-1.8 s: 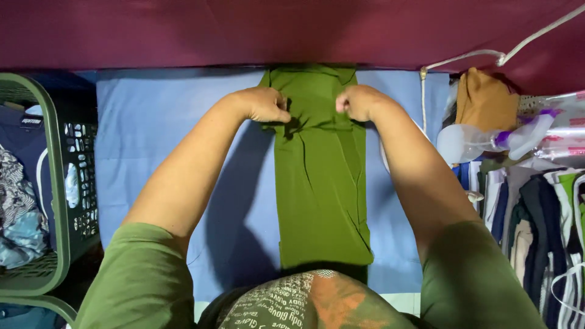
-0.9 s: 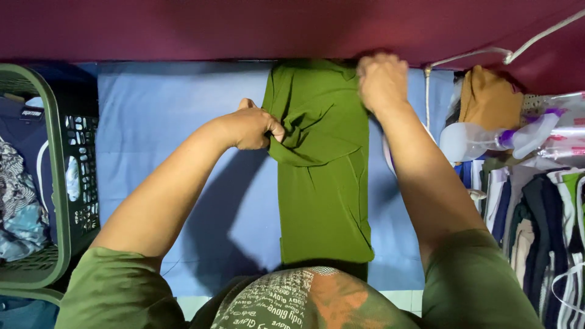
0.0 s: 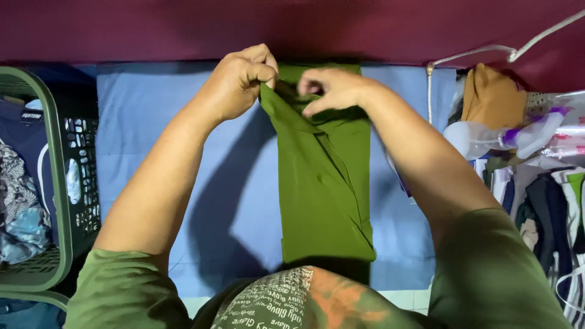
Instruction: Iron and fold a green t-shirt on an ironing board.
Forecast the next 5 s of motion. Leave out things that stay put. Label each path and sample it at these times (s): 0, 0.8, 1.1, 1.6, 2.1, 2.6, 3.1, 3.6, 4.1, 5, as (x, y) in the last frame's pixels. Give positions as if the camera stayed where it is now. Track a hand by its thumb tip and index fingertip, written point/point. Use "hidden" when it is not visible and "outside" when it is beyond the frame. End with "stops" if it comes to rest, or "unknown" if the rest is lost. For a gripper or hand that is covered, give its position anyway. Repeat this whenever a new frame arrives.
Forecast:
green t-shirt: (324, 174) (322, 171) (323, 166) (319, 170) (318, 169) (316, 170) (319, 172) (320, 185) (307, 199) (323, 183)
left hand: (251, 89)/(270, 88) (247, 81)/(264, 81) (248, 79)/(265, 80) (256, 61)/(267, 58) (257, 63)/(268, 60) (260, 54)/(267, 52) (274, 92)/(283, 74) (288, 252)/(277, 247) (273, 253)/(259, 244) (308, 119)/(334, 91)
right hand: (311, 117)/(307, 102) (344, 87)/(354, 67) (360, 48)/(362, 43) (332, 81)/(331, 83) (320, 71)/(322, 61) (337, 123)/(336, 115) (342, 131)/(349, 101) (353, 237)/(370, 242) (345, 251)/(357, 250) (343, 155)/(356, 140)

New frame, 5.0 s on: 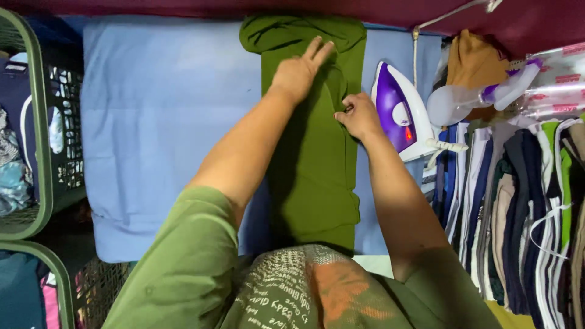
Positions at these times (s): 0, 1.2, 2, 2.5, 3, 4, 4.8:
green t-shirt: (317, 142) (324, 129) (330, 129) (299, 158) (292, 140) (287, 141) (270, 179)
purple and white iron: (402, 111) (402, 111) (402, 111) (402, 111) (402, 111) (402, 111) (321, 146)
left hand: (304, 75)/(329, 47) (316, 53)/(321, 38) (308, 85)/(299, 71) (272, 214)/(265, 196) (262, 85)/(253, 83) (278, 155)/(260, 152) (299, 238)/(298, 211)
right hand: (336, 117)/(349, 103) (344, 142)/(352, 139) (356, 161)/(368, 146) (339, 203)/(347, 174) (327, 100)/(330, 91) (298, 145)/(302, 114) (312, 154)/(331, 138)

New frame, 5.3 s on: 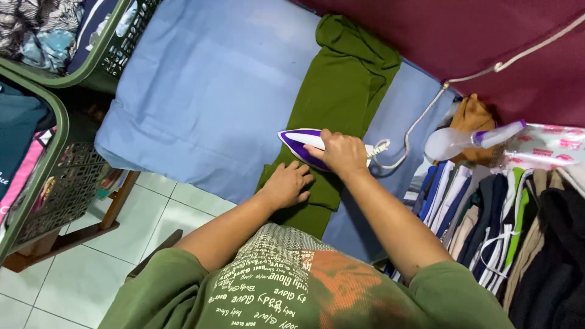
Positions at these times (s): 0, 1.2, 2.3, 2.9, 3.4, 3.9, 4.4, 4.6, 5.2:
green t-shirt: (335, 114) (335, 114) (335, 114) (327, 132) (318, 145) (329, 125) (330, 123) (327, 126) (325, 129)
purple and white iron: (318, 150) (341, 95) (407, 144) (403, 142) stops
left hand: (306, 196)/(310, 179) (305, 154)/(306, 140) (308, 114)/(295, 91) (297, 125)/(289, 112) (290, 110)/(279, 101) (316, 59)/(309, 51) (325, 45)/(315, 28) (324, 50)/(319, 38) (329, 48)/(336, 41)
right hand: (306, 147)/(330, 143) (333, 75)/(354, 78) (414, 126)/(429, 127) (349, 148)/(356, 146) (351, 135)/(361, 140) (387, 65)/(390, 63) (389, 57)/(387, 51) (371, 68)/(363, 59) (354, 71)/(361, 67)

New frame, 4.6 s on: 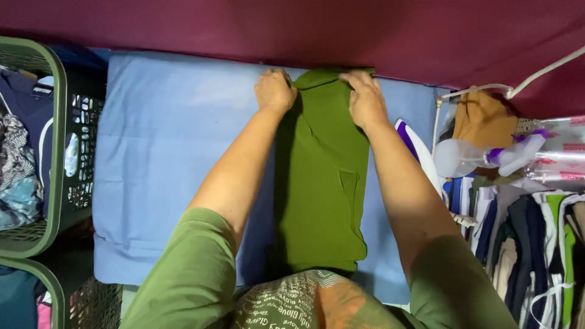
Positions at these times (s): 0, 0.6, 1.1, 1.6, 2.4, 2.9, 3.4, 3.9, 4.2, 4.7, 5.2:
green t-shirt: (322, 169) (322, 168) (322, 167) (324, 169) (322, 166) (307, 192) stops
purple and white iron: (418, 160) (418, 160) (418, 160) (418, 160) (418, 160) (408, 186) (321, 176) (312, 169) (297, 129) (298, 136) (287, 196)
left hand: (293, 89)/(283, 77) (298, 89)/(302, 79) (301, 89)/(299, 85) (292, 91)/(293, 83) (314, 119)/(318, 108) (318, 254)/(332, 218) (280, 218)/(263, 189) (277, 214)/(275, 191) (276, 213)/(274, 189) (270, 209)/(262, 187) (267, 210)/(256, 198)
right hand: (353, 96)/(341, 87) (334, 108)/(341, 100) (331, 142)/(334, 125) (326, 144)/(338, 138) (346, 145)/(354, 148) (397, 176)/(415, 158) (308, 178)/(328, 170) (291, 167)/(312, 160) (277, 118)/(299, 111) (276, 122)/(297, 112) (269, 189)/(288, 182)

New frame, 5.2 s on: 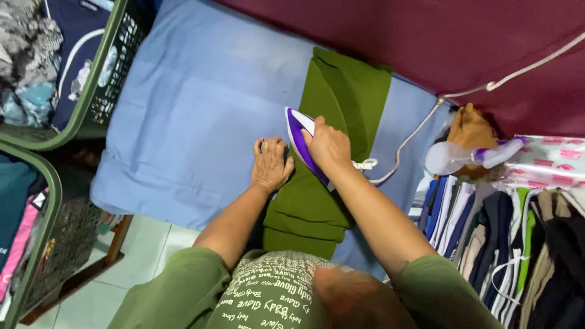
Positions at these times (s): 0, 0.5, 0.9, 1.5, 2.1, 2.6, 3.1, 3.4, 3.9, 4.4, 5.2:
green t-shirt: (324, 155) (324, 155) (324, 155) (326, 163) (346, 170) (342, 144) (340, 144) (341, 143) (345, 142) (346, 127) (377, 102)
purple and white iron: (314, 146) (360, 148) (408, 167) (430, 189) stops
left hand: (291, 158)/(285, 143) (297, 161)/(289, 134) (282, 172)/(275, 145) (278, 233)/(264, 218) (320, 187)/(323, 173) (313, 185)/(299, 165) (326, 206)/(329, 201) (319, 204)/(321, 200) (312, 215)/(325, 204) (322, 203)/(323, 185) unknown
right hand: (305, 129)/(322, 128) (359, 130)/(377, 130) (387, 158)/(401, 152) (324, 245)/(338, 246) (378, 205)/(372, 196) (368, 201)/(368, 195) (377, 198)/(380, 198) (374, 210)/(376, 210) (341, 236)/(353, 221) (364, 212)/(364, 197) (476, 113)/(481, 89)

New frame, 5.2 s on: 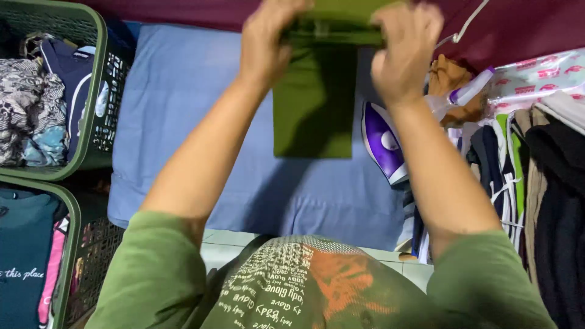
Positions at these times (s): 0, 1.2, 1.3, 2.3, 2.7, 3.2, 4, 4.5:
green t-shirt: (320, 73) (311, 43) (309, 76) (309, 123) (313, 121) (316, 116) (313, 116) (310, 114)
right hand: (390, 51)/(382, 28) (348, 67)/(338, 50) (339, 131)/(331, 116) (332, 176)/(344, 177) (349, 174)/(352, 168) (351, 172)/(356, 174) (345, 57)/(350, 59) (336, 57)/(347, 45)

